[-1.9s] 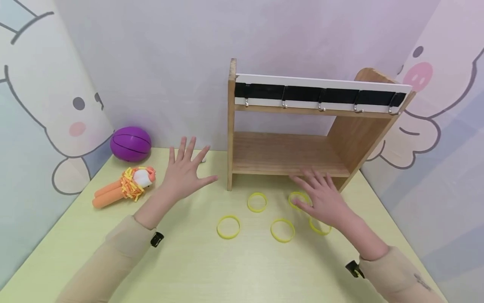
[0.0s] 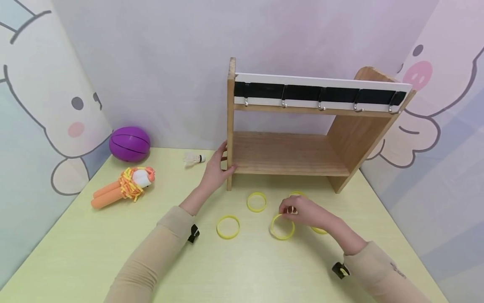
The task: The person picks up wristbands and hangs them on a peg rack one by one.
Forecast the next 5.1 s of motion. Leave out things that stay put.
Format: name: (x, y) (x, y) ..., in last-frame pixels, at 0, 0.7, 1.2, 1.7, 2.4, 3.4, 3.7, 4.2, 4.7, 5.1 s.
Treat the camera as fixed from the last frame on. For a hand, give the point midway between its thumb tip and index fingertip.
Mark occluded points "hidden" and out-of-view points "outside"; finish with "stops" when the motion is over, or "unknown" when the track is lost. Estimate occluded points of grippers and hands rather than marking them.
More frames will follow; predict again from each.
yellow wristband: (282, 226) (274, 201) (265, 173) (259, 131) (252, 112) (245, 116) stops
right hand: (283, 220) (280, 196) (279, 166) (278, 130) (267, 118) (252, 163) (247, 189) (242, 216) (237, 229) (238, 228)

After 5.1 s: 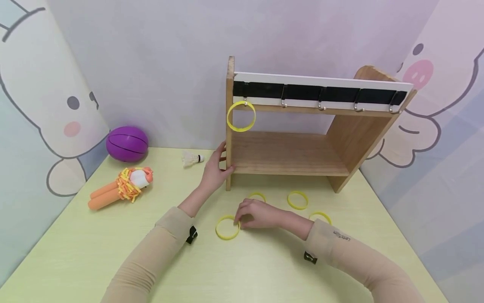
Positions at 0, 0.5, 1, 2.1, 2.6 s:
yellow wristband: (228, 227) (234, 224) (244, 219) (275, 161) (282, 121)
right hand: (237, 229) (243, 225) (249, 218) (287, 154) (297, 110)

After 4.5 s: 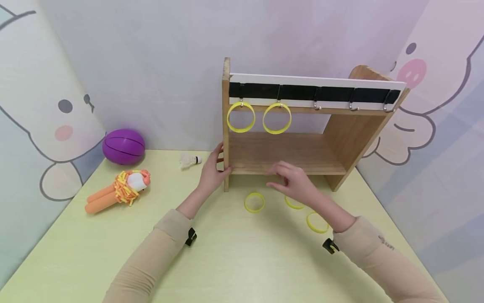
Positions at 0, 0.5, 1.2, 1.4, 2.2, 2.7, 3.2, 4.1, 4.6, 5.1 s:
yellow wristband: (255, 202) (255, 202) (254, 202) (255, 202) (259, 201) (266, 201) (277, 194) (303, 168) (317, 136) (321, 119)
right hand: (267, 182) (264, 202) (261, 212) (261, 212) (267, 206) (270, 202) (283, 193) (313, 161) (330, 126) (331, 101)

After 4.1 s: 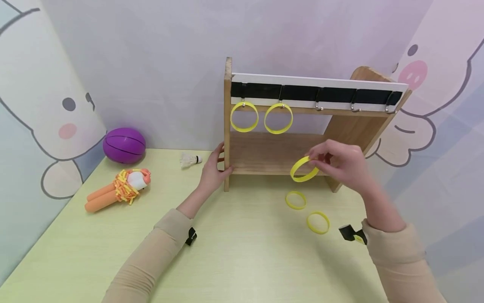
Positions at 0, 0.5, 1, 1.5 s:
yellow wristband: (305, 168) (319, 137) (323, 119) (317, 121)
right hand: (314, 162) (332, 127) (333, 102) (327, 105)

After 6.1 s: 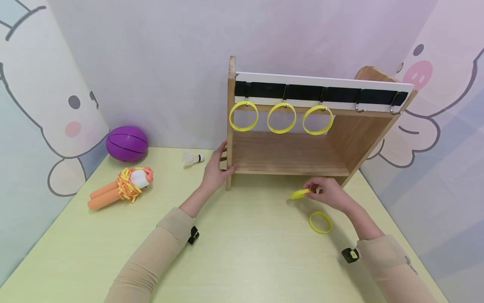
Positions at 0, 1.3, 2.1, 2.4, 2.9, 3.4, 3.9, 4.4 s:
yellow wristband: (300, 194) (321, 172) (354, 136) (359, 123) (356, 120) (352, 122) stops
right hand: (307, 195) (334, 169) (373, 123) (379, 108) (373, 102) (369, 107) (376, 119) (355, 151)

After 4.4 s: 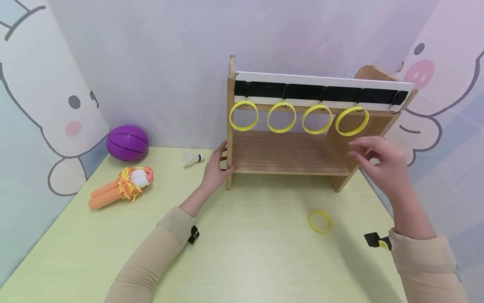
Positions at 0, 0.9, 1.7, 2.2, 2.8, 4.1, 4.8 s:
yellow wristband: (321, 221) (321, 221) (321, 221) (321, 222) (321, 222) (324, 199) (344, 172)
right hand: (355, 151) (334, 195) (328, 215) (325, 218) (325, 216) (332, 192) (360, 166)

